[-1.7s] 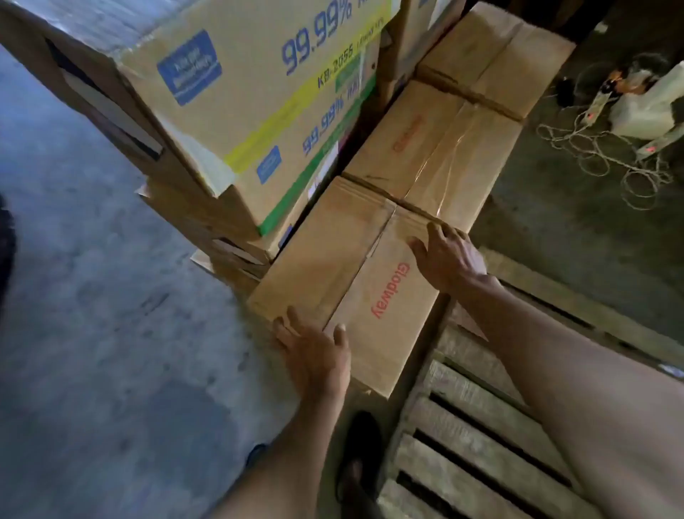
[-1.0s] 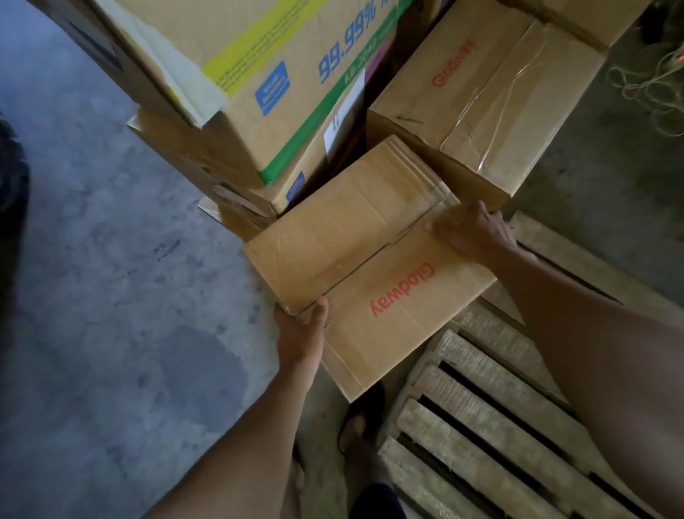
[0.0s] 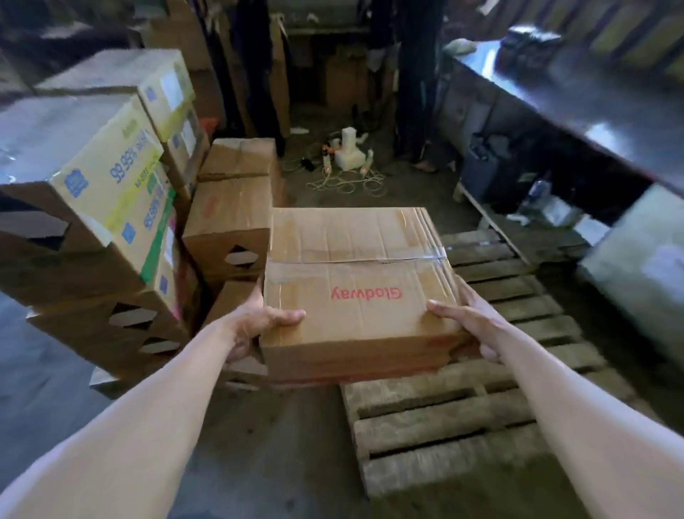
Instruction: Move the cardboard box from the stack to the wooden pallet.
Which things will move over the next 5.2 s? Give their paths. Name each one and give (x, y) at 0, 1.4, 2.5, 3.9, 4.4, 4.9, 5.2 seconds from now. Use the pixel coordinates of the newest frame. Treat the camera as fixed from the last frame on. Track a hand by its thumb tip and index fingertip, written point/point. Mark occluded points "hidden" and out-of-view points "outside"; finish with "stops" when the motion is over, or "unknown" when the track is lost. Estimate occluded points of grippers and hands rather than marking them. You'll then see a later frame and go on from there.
brown Glodway cardboard box: (361, 291) (636, 302) (562, 339) (567, 346) stops
left hand: (309, 315)/(283, 287) (634, 323)/(610, 300) (569, 368)/(535, 353) (569, 371)/(536, 355) (615, 303)/(584, 297) (620, 362)/(578, 373) (449, 405)/(398, 425)
right hand: (425, 301)/(439, 272) outside (615, 358)/(617, 344) (621, 363)/(628, 343) (659, 293)/(644, 283) (610, 266)/(566, 248) (461, 323)/(434, 296)

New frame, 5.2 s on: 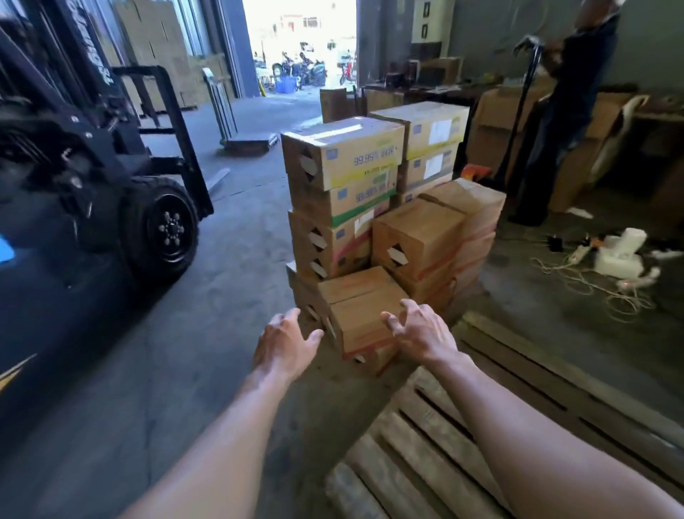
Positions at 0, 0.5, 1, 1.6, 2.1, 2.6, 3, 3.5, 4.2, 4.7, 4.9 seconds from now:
brown Glodway cardboard box: (363, 308) (363, 308) (361, 302) (380, 295) (447, 351) (491, 463) outside outside outside (513, 512) (513, 512)
left hand: (321, 325)/(296, 308) (349, 296)/(329, 291) (352, 314)/(332, 322) (358, 299)/(347, 295) (412, 342)/(409, 337) (443, 447)/(438, 432) (452, 511)/(448, 488) (459, 518)/(458, 496) (457, 505)/(443, 473) (382, 353)/(370, 343) (375, 305)/(363, 298)
right hand: (384, 311)/(403, 299) (394, 277)/(402, 280) (394, 299)/(407, 297) (409, 298)/(417, 294) (481, 378)/(505, 387) outside outside outside outside (459, 388)/(471, 388) (429, 322)/(440, 321)

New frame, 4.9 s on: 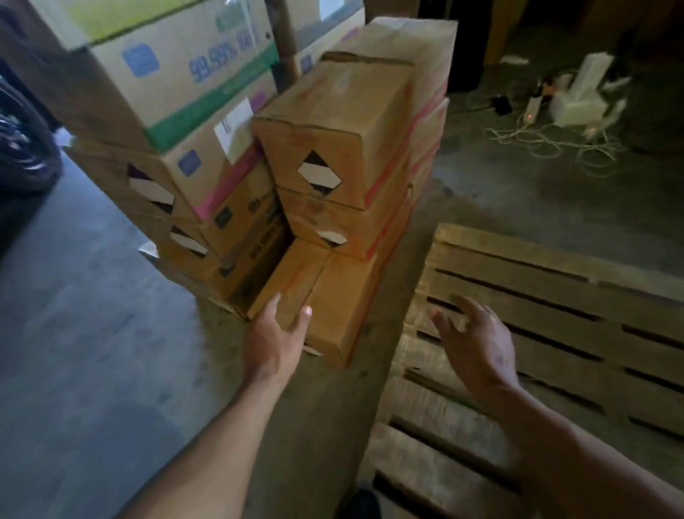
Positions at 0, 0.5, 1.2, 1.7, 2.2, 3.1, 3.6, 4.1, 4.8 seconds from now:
brown Glodway cardboard box: (337, 126) (337, 126) (333, 129) (351, 141) (426, 155) (430, 390) (427, 450) (432, 440) (452, 451)
left hand: (305, 303)/(275, 292) (297, 149)/(271, 152) (336, 109)/(294, 115) (331, 128)/(314, 151) (370, 137)/(359, 160) (363, 417)/(353, 395) (344, 481)/(343, 448) (354, 488)/(351, 469) (346, 462)/(328, 420)
right hand: (435, 306)/(451, 291) (367, 161)/(381, 159) (384, 77)/(406, 70) (407, 81)/(420, 91) (495, 131)/(511, 137) (512, 497)/(535, 473) outside outside outside

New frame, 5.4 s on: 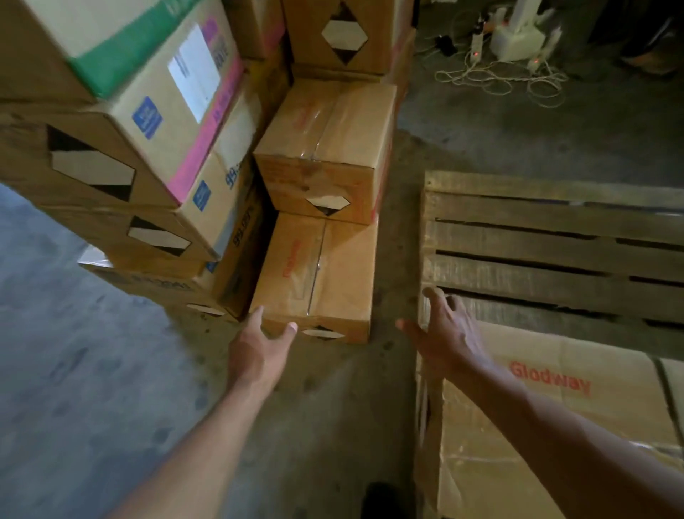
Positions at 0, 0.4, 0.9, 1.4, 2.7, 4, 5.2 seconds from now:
brown Glodway cardboard box: (318, 276) (316, 264) (303, 269) (309, 288) hidden hidden outside
left hand: (293, 317)/(259, 298) (307, 282)/(276, 307) (288, 268)/(254, 311) (293, 313)/(280, 325) unknown
right hand: (398, 318)/(420, 288) (369, 234)/(388, 224) (348, 222)/(364, 217) (359, 267)/(380, 280) unknown

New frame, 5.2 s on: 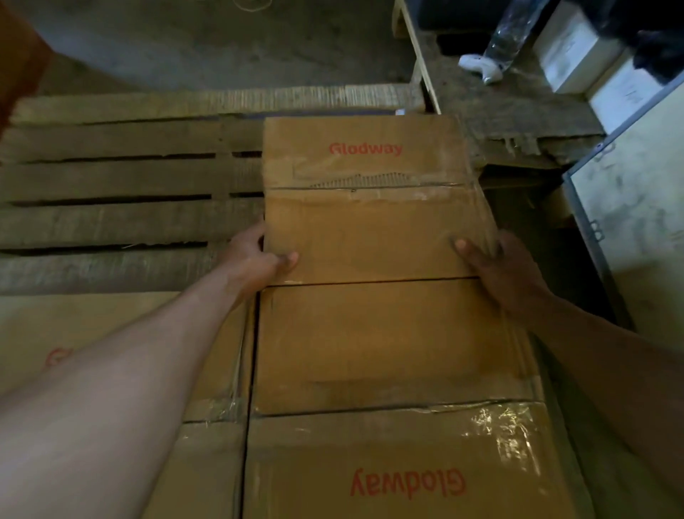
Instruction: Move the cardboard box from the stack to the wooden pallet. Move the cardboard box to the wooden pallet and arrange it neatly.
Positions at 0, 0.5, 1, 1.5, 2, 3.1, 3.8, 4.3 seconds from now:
brown Glodway cardboard box: (374, 198) (373, 198) (375, 182) stops
left hand: (299, 254)/(290, 230) (298, 255)/(268, 213) outside unknown
right hand: (456, 236)/(482, 233) (457, 242)/(497, 235) (565, 280)/(577, 176) unknown

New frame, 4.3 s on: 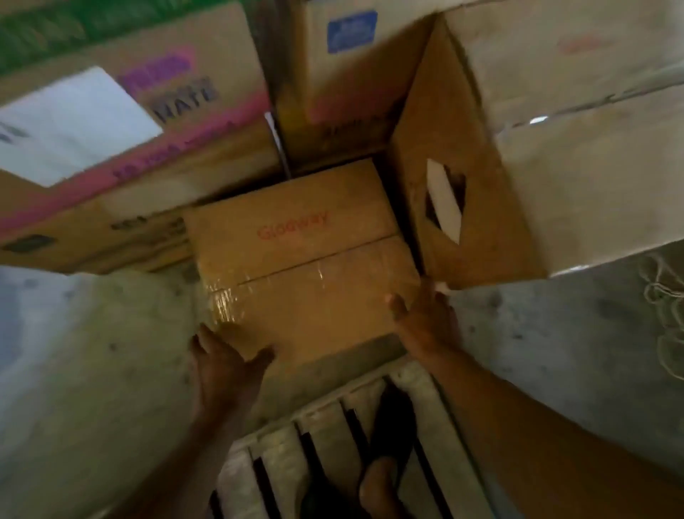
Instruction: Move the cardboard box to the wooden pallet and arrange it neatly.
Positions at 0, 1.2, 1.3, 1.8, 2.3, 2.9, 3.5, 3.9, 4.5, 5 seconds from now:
brown Glodway cardboard box: (305, 262) (245, 327) (244, 337) (294, 488) outside outside outside stops
brown Glodway cardboard box: (350, 221) (350, 221) (350, 221) (350, 221) (350, 221) (350, 221) (350, 221) (350, 221) (329, 256) (269, 278)
left hand: (279, 350)/(215, 330) outside/(196, 501) outside outside outside outside outside (335, 484)/(303, 486) (313, 327)/(276, 331) (284, 356)/(256, 365)
right hand: (391, 290)/(425, 275) (332, 381)/(321, 313) (341, 400)/(325, 333) outside outside outside outside (390, 346)/(401, 317) (399, 302)/(421, 288) (338, 286)/(357, 264)

